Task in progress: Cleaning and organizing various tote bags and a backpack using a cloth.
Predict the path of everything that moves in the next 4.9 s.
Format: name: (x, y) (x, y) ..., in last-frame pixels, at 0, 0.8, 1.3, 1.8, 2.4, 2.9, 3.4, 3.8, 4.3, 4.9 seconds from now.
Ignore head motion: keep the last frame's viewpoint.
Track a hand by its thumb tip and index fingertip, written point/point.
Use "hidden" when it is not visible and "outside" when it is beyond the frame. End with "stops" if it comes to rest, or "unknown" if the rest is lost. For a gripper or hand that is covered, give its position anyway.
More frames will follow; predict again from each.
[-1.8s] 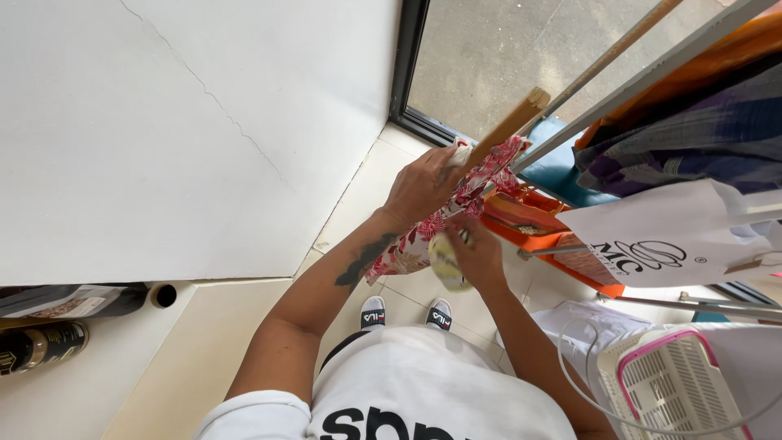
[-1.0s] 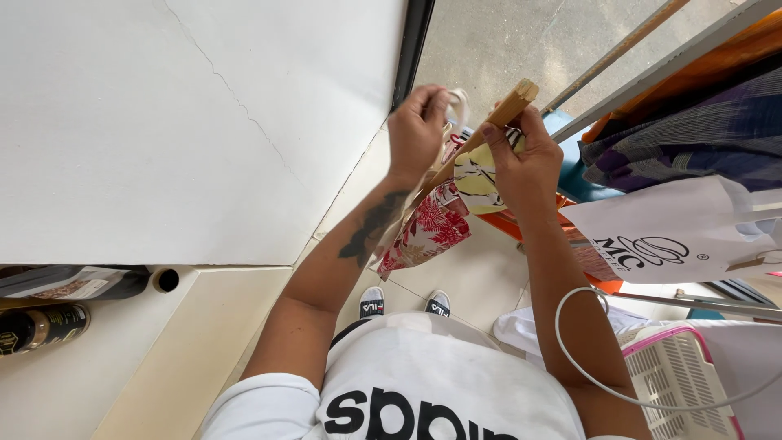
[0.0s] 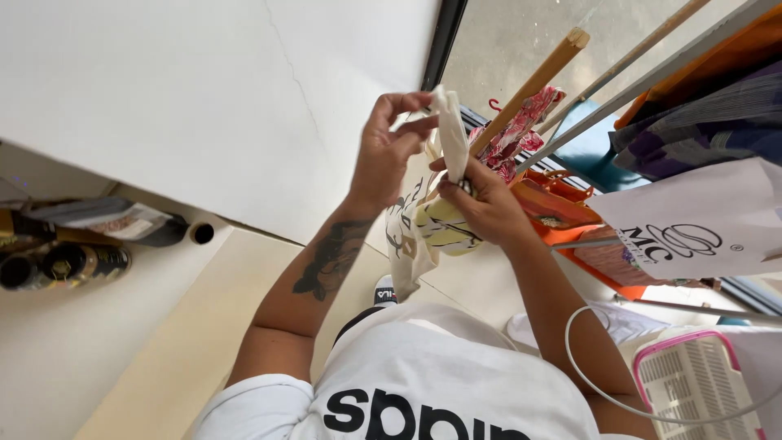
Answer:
yellow patterned cloth: (446, 225) (539, 302) (607, 300) (535, 342) (529, 340) (542, 291) (569, 250) (525, 288) (542, 292) (578, 291)
cream TUKO canvas tote bag: (413, 214) (473, 316) (486, 287) (474, 287) (473, 280) (458, 281) (445, 245) (452, 245) (450, 258) (496, 242)
left hand: (418, 137)/(419, 103) (478, 308)/(462, 292) (490, 242)/(501, 234) (500, 256)/(520, 239) (499, 254)/(518, 233) (512, 218)/(520, 200) (465, 189)/(475, 169) (514, 203)/(519, 185) (495, 262)/(520, 227) (449, 241)/(460, 223)
right hand: (440, 191)/(432, 171) (540, 257)/(543, 236) (658, 267)/(653, 247) (537, 314)/(547, 319) (533, 315)/(541, 310) (583, 310)/(601, 287) (597, 268)/(609, 248) (540, 275)/(543, 258) (552, 261)/(547, 245) (604, 243)/(604, 240)

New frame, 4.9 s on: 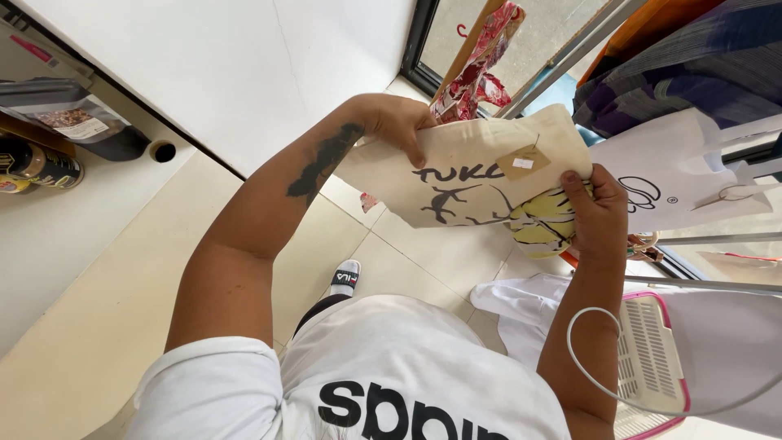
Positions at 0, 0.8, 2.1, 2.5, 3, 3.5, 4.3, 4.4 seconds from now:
yellow patterned cloth: (541, 224) (544, 232) (475, 236) (483, 240) (449, 266) (472, 299) (522, 298) (527, 296)
cream TUKO canvas tote bag: (464, 174) (467, 189) (456, 161) (450, 176) (442, 197) (445, 234) (474, 243) (475, 240)
left hand: (418, 172)/(431, 156) (433, 178)/(490, 172) (422, 148)/(491, 140) (426, 167)/(488, 159) (446, 197)/(475, 179) (468, 223)/(474, 194) (394, 268)/(404, 262) (400, 264)/(412, 249)
right hand: (569, 174)/(569, 172) (594, 190)/(603, 197) (487, 222)/(494, 231) (493, 235)/(502, 223) (430, 214)/(446, 211) (454, 249)/(463, 240) (502, 247)/(502, 239) (507, 247)/(511, 241)

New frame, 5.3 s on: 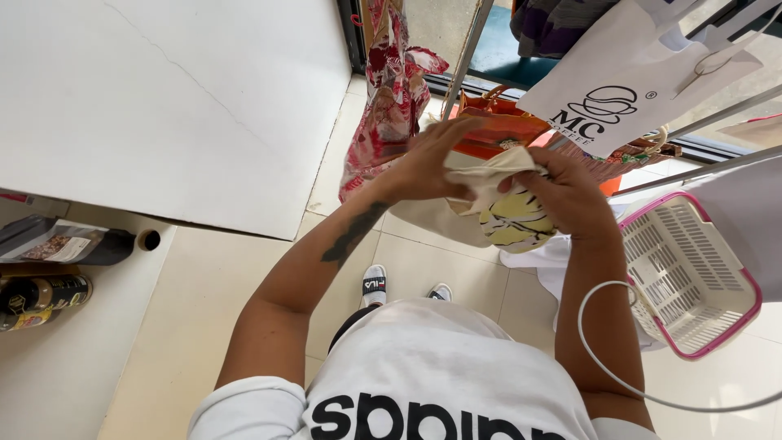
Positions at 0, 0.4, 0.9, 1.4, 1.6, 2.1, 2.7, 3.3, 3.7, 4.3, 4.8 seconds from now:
yellow patterned cloth: (516, 220) (570, 171) (536, 175) (441, 222) (462, 224) (468, 235) (480, 224) (485, 243) (463, 252) (473, 258) (473, 176)
cream TUKO canvas tote bag: (455, 202) (474, 204) (435, 197) (431, 182) (427, 188) (451, 188) (427, 196) (433, 180) (421, 228) (427, 214) (385, 224)
left hand: (477, 202)/(482, 125) (421, 214)/(431, 200) (434, 202)/(429, 193) (450, 150)/(446, 141) (449, 147)/(444, 135) (460, 156)/(459, 141) (448, 173)/(451, 157) (431, 226)/(434, 229) (414, 236)/(427, 210) (460, 186)/(458, 172) (451, 183)/(450, 170)
right hand: (520, 173)/(508, 165) (621, 102)/(610, 91) (557, 140)/(575, 143) (431, 229)/(436, 204) (464, 228)/(465, 202) (459, 239)/(458, 220) (482, 213)/(486, 205) (446, 200)/(450, 207) (442, 222)/(436, 205) (440, 250)/(436, 219) (483, 194)/(493, 145)

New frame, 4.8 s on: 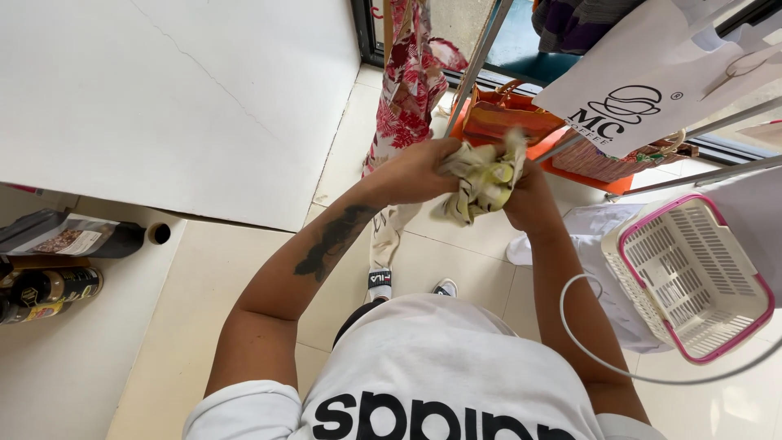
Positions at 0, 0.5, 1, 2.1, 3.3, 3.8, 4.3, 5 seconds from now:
yellow patterned cloth: (484, 178) (524, 154) (543, 177) (502, 186) (538, 191) (604, 170) (576, 164) (518, 176)
cream TUKO canvas tote bag: (393, 222) (428, 196) (441, 199) (431, 208) (445, 233) (426, 209) (446, 196) (432, 212)
left hand: (461, 184)/(461, 172) (473, 164)/(476, 141) (497, 145)/(494, 137) (481, 126)/(487, 140) (492, 206)/(506, 183) (483, 189)/(489, 169) (479, 172)/(486, 144) (483, 172)/(489, 148)
right hand: (493, 198)/(506, 148) (506, 168)/(512, 148) (566, 176)/(549, 161) (516, 188)/(514, 168) (540, 189)/(551, 162) (559, 162)/(561, 146) (529, 163)/(532, 148) (526, 162)/(523, 151)

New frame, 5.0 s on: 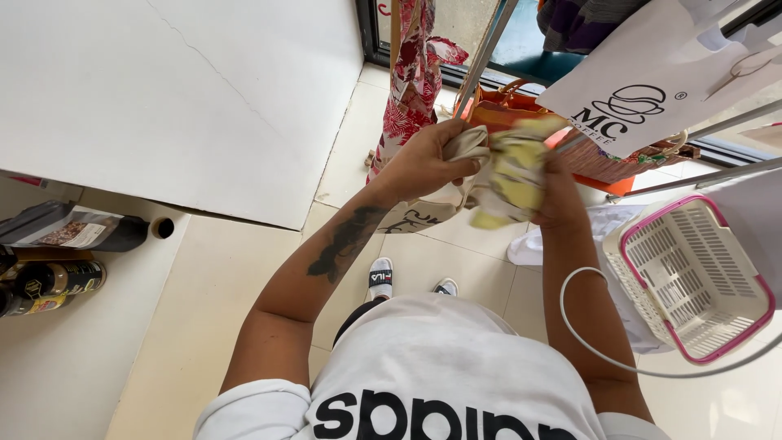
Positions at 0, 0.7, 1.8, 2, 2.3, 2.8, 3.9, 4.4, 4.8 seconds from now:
yellow patterned cloth: (514, 171) (475, 232) (483, 235) (480, 231) (479, 246) (482, 207) (489, 208) (465, 187) (464, 218)
cream TUKO canvas tote bag: (430, 208) (442, 197) (427, 215) (435, 219) (443, 227) (450, 205) (429, 216) (438, 205) (450, 183)
left hand: (480, 166)/(485, 143) (485, 147)/(487, 112) (438, 183)/(448, 153) (443, 185)/(427, 191) (441, 176)/(452, 162) (450, 159)/(460, 153) (468, 175)/(462, 185) (455, 121)/(472, 125) (447, 111)/(462, 100)
right hand: (522, 157)/(519, 146) (467, 231)/(470, 222) (460, 210)/(455, 197) (457, 206)/(455, 193) (464, 237)/(457, 209) (470, 208)/(477, 184) (482, 194)/(494, 183) (463, 218)/(460, 200) (473, 217)/(462, 198)

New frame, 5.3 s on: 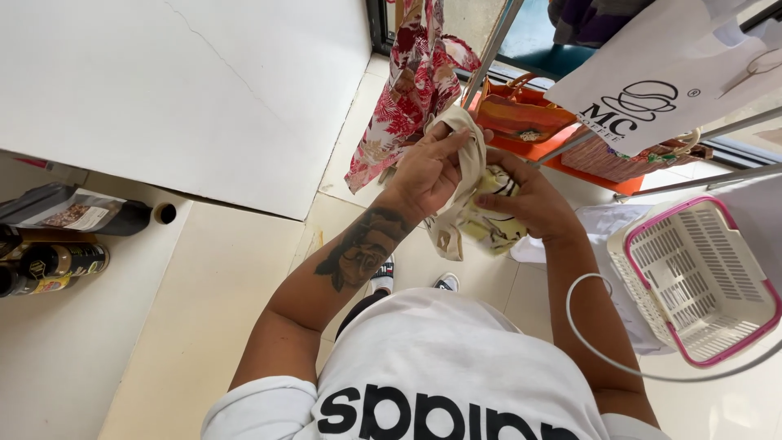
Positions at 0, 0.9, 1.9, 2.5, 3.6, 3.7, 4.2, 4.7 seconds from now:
yellow patterned cloth: (494, 214) (512, 219) (473, 229) (446, 231) (368, 135) (367, 131) (369, 109) (366, 105)
cream TUKO canvas tote bag: (455, 202) (454, 242) (417, 228) (403, 232) (330, 136) (330, 132) stops
left hand: (461, 132)/(466, 115) (482, 196)/(488, 174) (450, 191)/(458, 163) (403, 177)/(419, 154) (351, 47)/(366, 7) (353, 40)/outside (387, 22)/outside (392, 25)/outside
right hand: (473, 208)/(477, 163) (505, 209)/(502, 177) (460, 221)/(462, 191) (428, 199)/(423, 194) (374, 82)/(376, 76) (379, 77)/(380, 73) (402, 55)/(399, 55) (394, 44)/(393, 41)

